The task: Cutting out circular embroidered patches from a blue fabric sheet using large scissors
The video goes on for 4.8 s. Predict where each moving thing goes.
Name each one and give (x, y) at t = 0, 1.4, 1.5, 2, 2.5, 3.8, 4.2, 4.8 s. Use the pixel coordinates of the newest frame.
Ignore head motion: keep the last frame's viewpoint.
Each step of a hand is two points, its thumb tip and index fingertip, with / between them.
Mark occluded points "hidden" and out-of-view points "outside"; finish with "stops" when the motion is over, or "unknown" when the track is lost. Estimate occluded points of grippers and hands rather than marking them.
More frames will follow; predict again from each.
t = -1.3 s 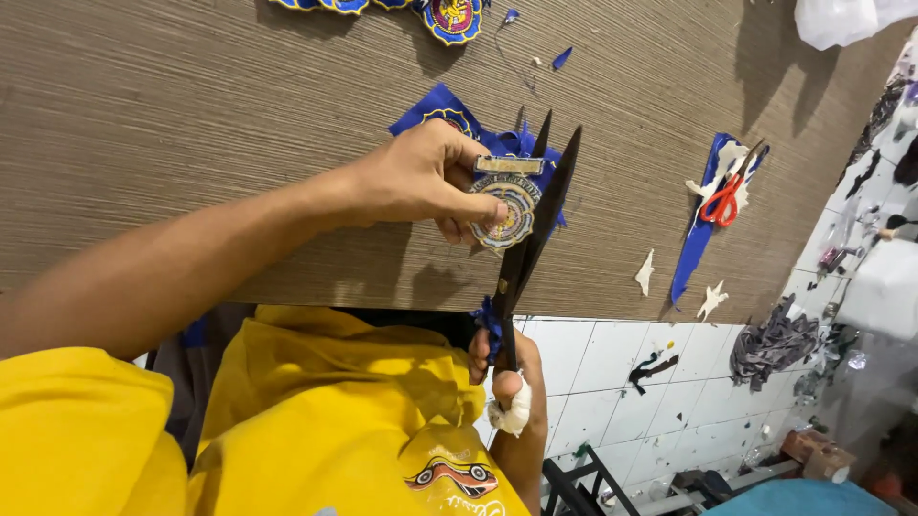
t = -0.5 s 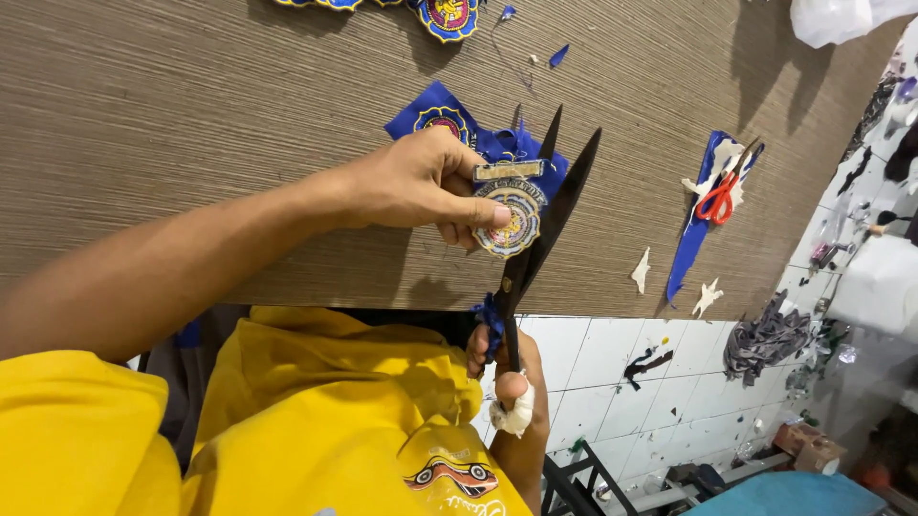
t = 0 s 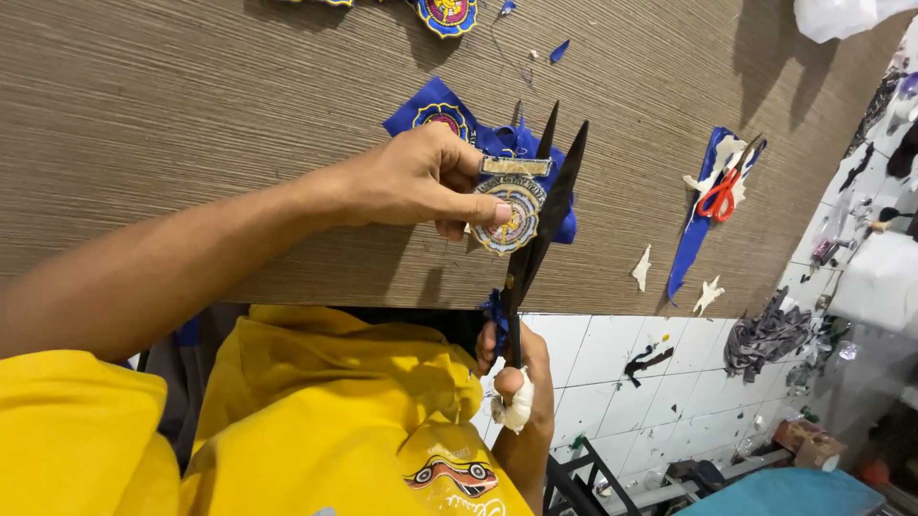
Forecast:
large black scissors: (522, 269) (511, 283) (506, 279) (501, 281) (497, 282) (495, 280) (493, 283) (488, 273)
round embroidered patch with pale backing: (509, 208) (524, 237) (528, 242) (525, 246) (526, 241) (522, 240) (522, 244) (519, 236)
left hand: (507, 220)/(471, 227) (514, 217)/(495, 204) (515, 226)/(480, 225) (510, 232)/(484, 235) (513, 235)/(486, 237) (514, 235)/(486, 245) (515, 241)/(477, 251) (507, 256)/(471, 256)
right hand: (516, 382)/(489, 350) (513, 386)/(482, 353) (512, 391)/(478, 355) (510, 388)/(473, 351) (491, 379)/(469, 353) (483, 387)/(459, 346) (485, 384)/(465, 349) (478, 374)/(463, 353)

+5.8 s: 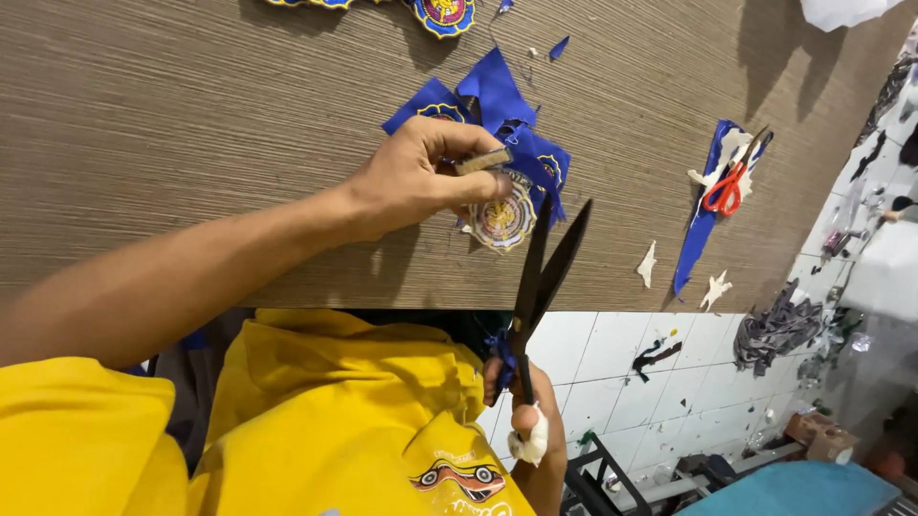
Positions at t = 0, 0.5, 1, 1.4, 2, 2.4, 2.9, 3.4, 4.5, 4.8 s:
large black scissors: (531, 304) (515, 283) (517, 270) (514, 267) (514, 266) (514, 267) (509, 270) stops
round embroidered patch with pale backing: (501, 209) (492, 203) (490, 204) (489, 205) (487, 204) (483, 206) (472, 209) (467, 210) (480, 220) (477, 230)
left hand: (507, 193)/(506, 184) (513, 199)/(513, 159) (511, 205)/(518, 149) (511, 207)/(513, 153) (509, 207)/(513, 155) (499, 204)/(511, 154) (487, 210)/(507, 159) (480, 209)/(508, 151) (506, 180)/(487, 194) (509, 192)/(486, 198)
right hand: (532, 419)/(488, 380) (519, 414)/(486, 387) (515, 403)/(484, 379) (515, 397)/(484, 375) (516, 396)/(487, 375) (518, 398)/(488, 378) (511, 398)/(495, 377) (512, 395)/(495, 379) (509, 398)/(474, 363) (501, 393)/(469, 364)

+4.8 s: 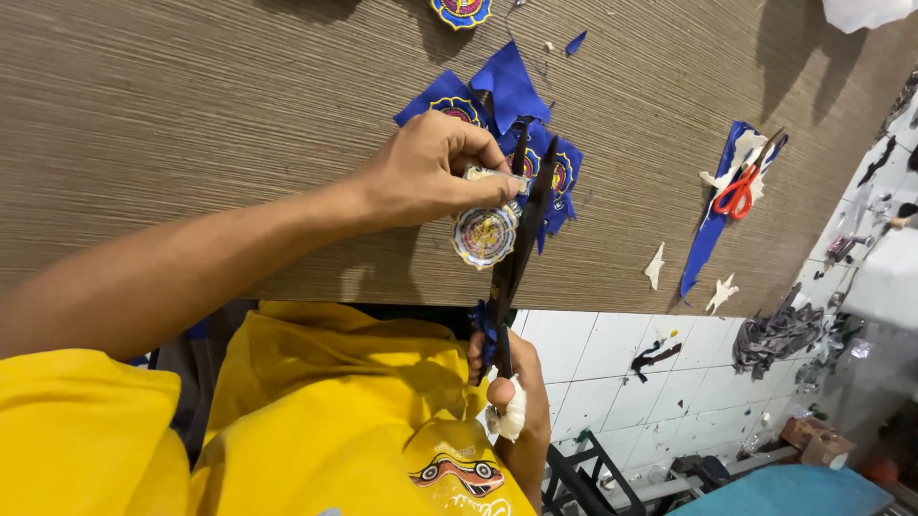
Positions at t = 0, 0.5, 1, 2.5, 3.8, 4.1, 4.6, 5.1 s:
large black scissors: (511, 268) (516, 265) (518, 262) (521, 260) (532, 296) (529, 282) (518, 276) (516, 279)
round embroidered patch with pale backing: (488, 228) (492, 237) (493, 239) (493, 241) (502, 168) (499, 171) (489, 164) (486, 162)
left hand: (521, 189)/(498, 195) (523, 203)/(508, 210) (516, 204)/(511, 204) (519, 203)/(511, 210) (504, 200)/(493, 194) (505, 203)/(514, 128) (503, 198)/(506, 138) (502, 196)/(507, 122)
right hand: (508, 393)/(474, 362) (516, 391)/(474, 363) (509, 382)/(476, 356) (508, 380)/(476, 364) (540, 421)/(503, 391) (537, 410)/(504, 393) (520, 403)/(498, 389) (529, 414)/(488, 379)

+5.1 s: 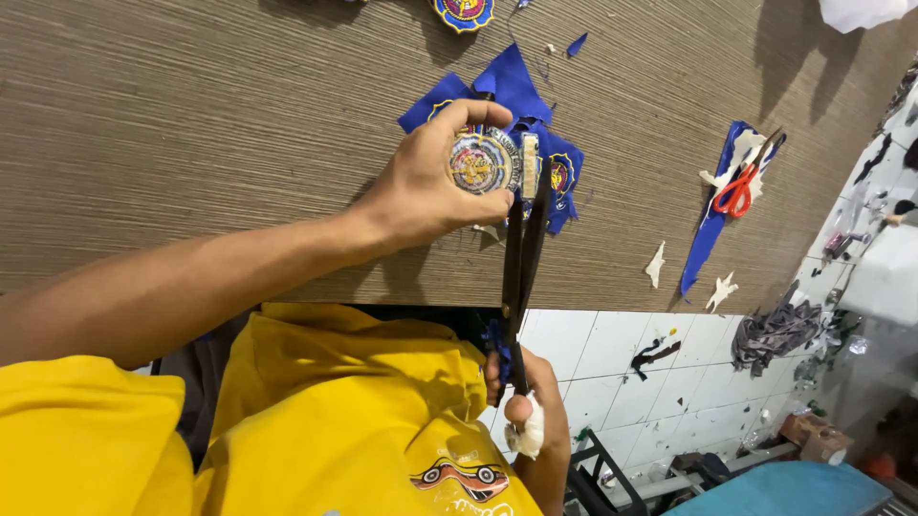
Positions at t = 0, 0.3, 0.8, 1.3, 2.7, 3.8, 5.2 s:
large black scissors: (518, 280) (516, 265) (514, 262) (514, 261) (660, 140) (589, 260) (559, 278)
round embroidered patch with pale backing: (488, 163) (487, 168) (485, 165) (484, 167) (499, 195) (489, 199) (488, 187)
left hand: (504, 197)/(508, 124) (499, 209)/(506, 123) (497, 207)/(501, 122) (494, 210)/(505, 126) (506, 208)/(523, 188) (518, 195)/(490, 195) (515, 173)/(498, 180)
right hand: (531, 413)/(490, 379) (503, 347)/(489, 363) (495, 355)/(492, 363) (508, 379)/(498, 363) (531, 209)/(555, 231) (533, 342)/(579, 349) (532, 365)/(585, 387)

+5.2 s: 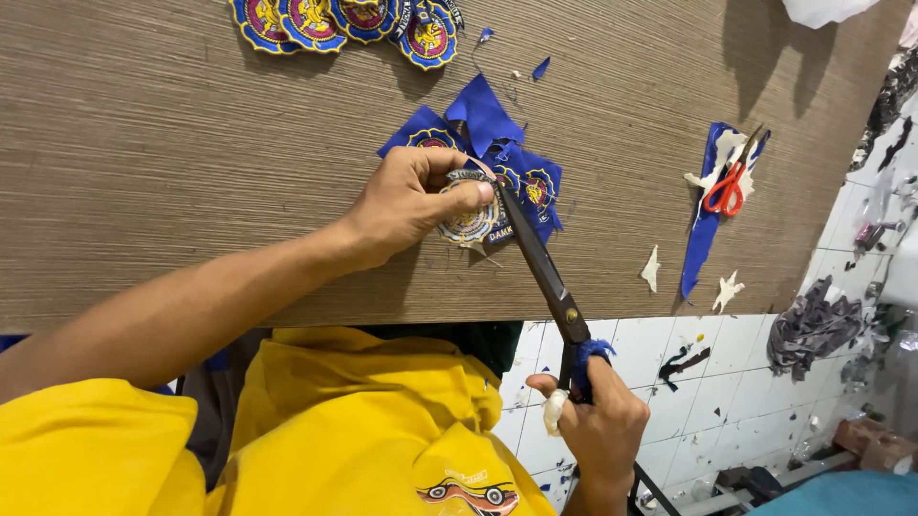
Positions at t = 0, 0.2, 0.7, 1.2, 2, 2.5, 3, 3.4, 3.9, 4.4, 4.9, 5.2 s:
large black scissors: (552, 290) (553, 288) (556, 287) (553, 288) (570, 279) (559, 297) (558, 295) (557, 293) (610, 291) (665, 221) (657, 194) (693, 213)
round embroidered patch with pale backing: (468, 208) (467, 208) (465, 209) (466, 213) (478, 214) (473, 210) (476, 206) (476, 211) (484, 203) (497, 264) (480, 280) (504, 292)
left hand: (491, 193)/(476, 200) (490, 192)/(485, 195) (489, 195)/(491, 195) (492, 207)/(498, 206) (494, 209)/(518, 187) (492, 194)/(504, 178) (493, 190)/(503, 167) (499, 197)/(510, 177) (495, 200)/(512, 137) (509, 275)/(522, 237) (498, 202)/(510, 213) (504, 288)/(512, 267)
right hand: (531, 377)/(586, 396) (532, 379)/(590, 392) (534, 379)/(594, 393) (531, 382)/(591, 393) (525, 358)/(546, 340) (528, 377)/(575, 392) (530, 374)/(573, 391) (527, 369)/(572, 387) (555, 368)/(563, 359) (540, 302)/(556, 304) (518, 270)/(538, 287) (540, 272)/(561, 288)

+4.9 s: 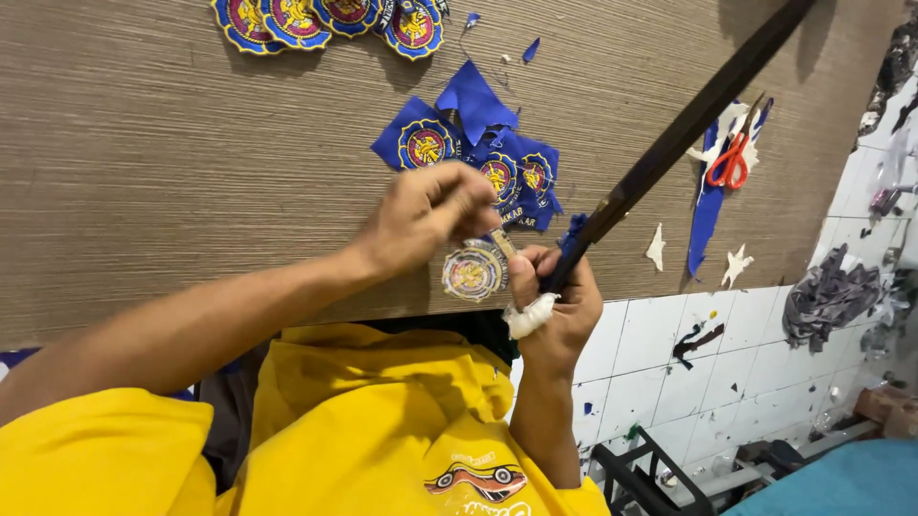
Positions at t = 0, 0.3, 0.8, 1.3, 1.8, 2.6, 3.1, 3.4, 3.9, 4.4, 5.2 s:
large black scissors: (650, 169) (687, 186) (725, 213) (724, 230) (701, 221) (718, 251) (727, 248) (687, 207) (580, 334) (576, 316) (579, 319)
round embroidered patch with pale backing: (476, 268) (501, 279) (524, 280) (521, 283) (517, 281) (506, 279) (496, 271) (491, 251) (474, 281) (472, 275) (467, 275)
left hand: (488, 188)/(501, 198) (500, 274)/(507, 252) (526, 271)/(524, 264) (520, 304)/(521, 285) (523, 301)/(518, 287) (502, 303)/(494, 291) (499, 293)/(487, 285) (488, 274)/(482, 260) (489, 309)/(518, 260) (491, 294)/(499, 282) (484, 294)/(479, 303)
right hand: (514, 255)/(535, 271) (536, 256)/(558, 270) (567, 268)/(585, 281) (568, 269)/(586, 287) (543, 276)/(564, 294) (577, 275)/(594, 288) (584, 271)/(602, 292) (570, 326)/(574, 286) (547, 379)/(599, 385) (552, 375)/(608, 392) (563, 361)/(619, 393)

